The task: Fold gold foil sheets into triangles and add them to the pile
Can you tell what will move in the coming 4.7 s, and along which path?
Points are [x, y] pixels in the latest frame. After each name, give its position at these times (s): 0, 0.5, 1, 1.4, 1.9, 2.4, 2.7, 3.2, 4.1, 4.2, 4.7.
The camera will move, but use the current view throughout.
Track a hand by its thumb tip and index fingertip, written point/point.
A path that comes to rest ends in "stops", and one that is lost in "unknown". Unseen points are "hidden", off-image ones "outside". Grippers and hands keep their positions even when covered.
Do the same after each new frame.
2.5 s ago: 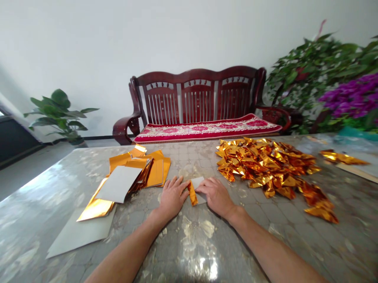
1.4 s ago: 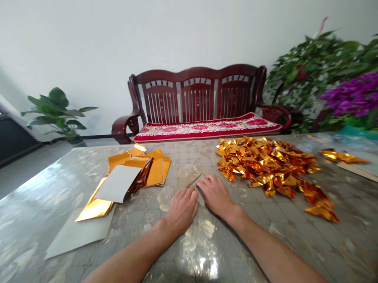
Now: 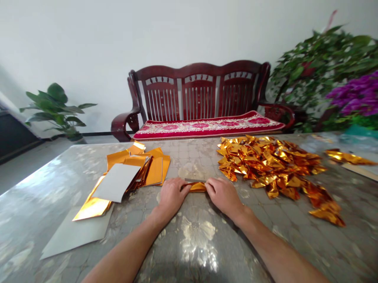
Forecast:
left hand: [190, 186]/[189, 188] [188, 184]/[185, 189] [186, 184]/[184, 188] [187, 183]/[184, 187] [187, 183]/[183, 187] [186, 184]/[183, 183] [192, 188]/[192, 189] [193, 191]/[196, 189] [207, 210]/[205, 190] [208, 210]/[205, 190] [202, 212]/[199, 193]
right hand: [208, 183]/[209, 188] [208, 186]/[207, 190] [208, 185]/[207, 188] [207, 185]/[207, 188] [207, 185]/[207, 188] [208, 185]/[208, 187] [207, 185]/[208, 187] [210, 184]/[211, 189] [210, 181]/[211, 177] [207, 181]/[210, 173] [205, 182]/[209, 170]

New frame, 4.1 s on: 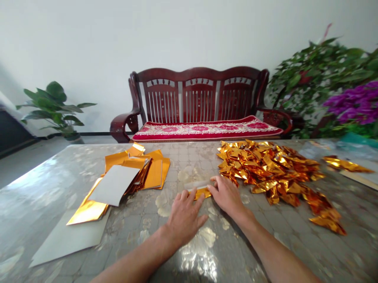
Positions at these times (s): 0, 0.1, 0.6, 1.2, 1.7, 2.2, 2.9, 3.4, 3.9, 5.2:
left hand: [207, 215]/[205, 195] [208, 215]/[205, 194] [202, 217]/[199, 197] [193, 211]/[193, 198] [188, 202]/[189, 203] [189, 199]/[189, 201] [191, 195]/[195, 195] [188, 194]/[194, 194] [188, 192]/[191, 193] [189, 190]/[190, 193]
right hand: [210, 185]/[211, 181] [208, 185]/[210, 177] [205, 186]/[209, 174] [217, 181]/[213, 173] [200, 195]/[200, 198] [198, 197]/[197, 194] [201, 191]/[201, 194] [200, 189]/[201, 193] [201, 188]/[202, 191] [200, 187]/[202, 188]

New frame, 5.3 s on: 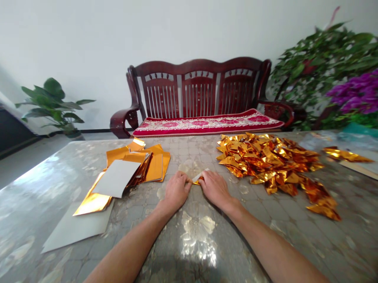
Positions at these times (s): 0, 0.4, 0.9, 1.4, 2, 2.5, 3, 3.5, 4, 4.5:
left hand: [189, 183]/[191, 185] [190, 183]/[190, 186] [192, 183]/[192, 186] [192, 184]/[191, 186] [193, 184]/[192, 186] [189, 183]/[192, 182] [195, 187]/[199, 185] [197, 189]/[197, 191] [197, 190]/[196, 191] [194, 192]/[195, 192]
right hand: [200, 179]/[202, 180] [201, 179]/[202, 180] [201, 179]/[202, 181] [202, 180]/[203, 184] [203, 181]/[204, 185] [203, 179]/[204, 184] [203, 180]/[205, 184] [205, 180]/[206, 184] stops

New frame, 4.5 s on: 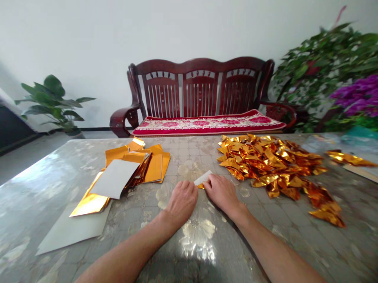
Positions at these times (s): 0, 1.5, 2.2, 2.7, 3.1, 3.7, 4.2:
gold foil sheet with white backing: [200, 182] [205, 183] [208, 187] [207, 191] [204, 195] stops
left hand: [194, 194]/[195, 194] [203, 204]/[202, 200] [204, 194]/[203, 199] [201, 190]/[200, 179] [199, 180]/[200, 182] stops
right hand: [207, 181]/[209, 185] [217, 176]/[218, 176] [211, 180]/[213, 176] [208, 179]/[207, 180] [207, 179]/[206, 178] [206, 181]/[204, 184] [206, 181]/[204, 183]

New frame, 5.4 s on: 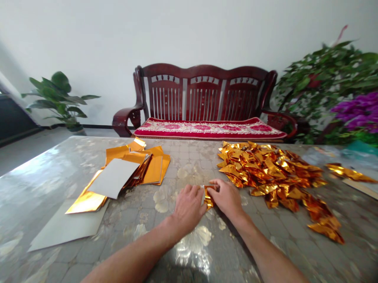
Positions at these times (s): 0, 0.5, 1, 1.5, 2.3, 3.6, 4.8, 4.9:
left hand: [205, 202]/[204, 194] [206, 202]/[203, 192] [205, 201]/[202, 192] [207, 202]/[202, 193] [207, 202]/[202, 192] [208, 203]/[212, 189] [208, 203]/[209, 194] [209, 203]/[210, 194]
right hand: [211, 188]/[210, 183] [210, 188]/[207, 188] [209, 189]/[206, 189] [209, 189]/[206, 192] [213, 193]/[208, 196] [218, 196]/[214, 194] [222, 194]/[211, 200] [220, 194]/[210, 199]

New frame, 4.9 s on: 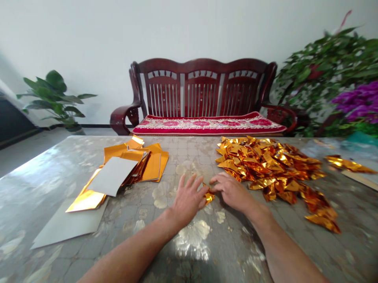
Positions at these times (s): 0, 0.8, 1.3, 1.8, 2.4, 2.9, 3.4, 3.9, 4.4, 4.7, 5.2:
gold foil sheet with white backing: [208, 195] [199, 187] stops
left hand: [208, 198]/[208, 190] [194, 196]/[194, 195] [199, 199]/[204, 192] [198, 199]/[202, 194] [198, 203]/[202, 197] [195, 201]/[201, 197] [194, 199]/[202, 192] [196, 199]/[201, 194] [197, 201]/[209, 191] [197, 200]/[207, 192] [198, 201]/[204, 195]
right hand: [218, 188]/[209, 194] [212, 190]/[208, 195] [210, 191]/[202, 192] [209, 190]/[203, 194] [211, 191]/[203, 194] [213, 188]/[202, 182] [215, 190]/[200, 188] [215, 190]/[204, 192] [211, 189]/[208, 190] [208, 187]/[207, 188] [206, 186]/[208, 187]

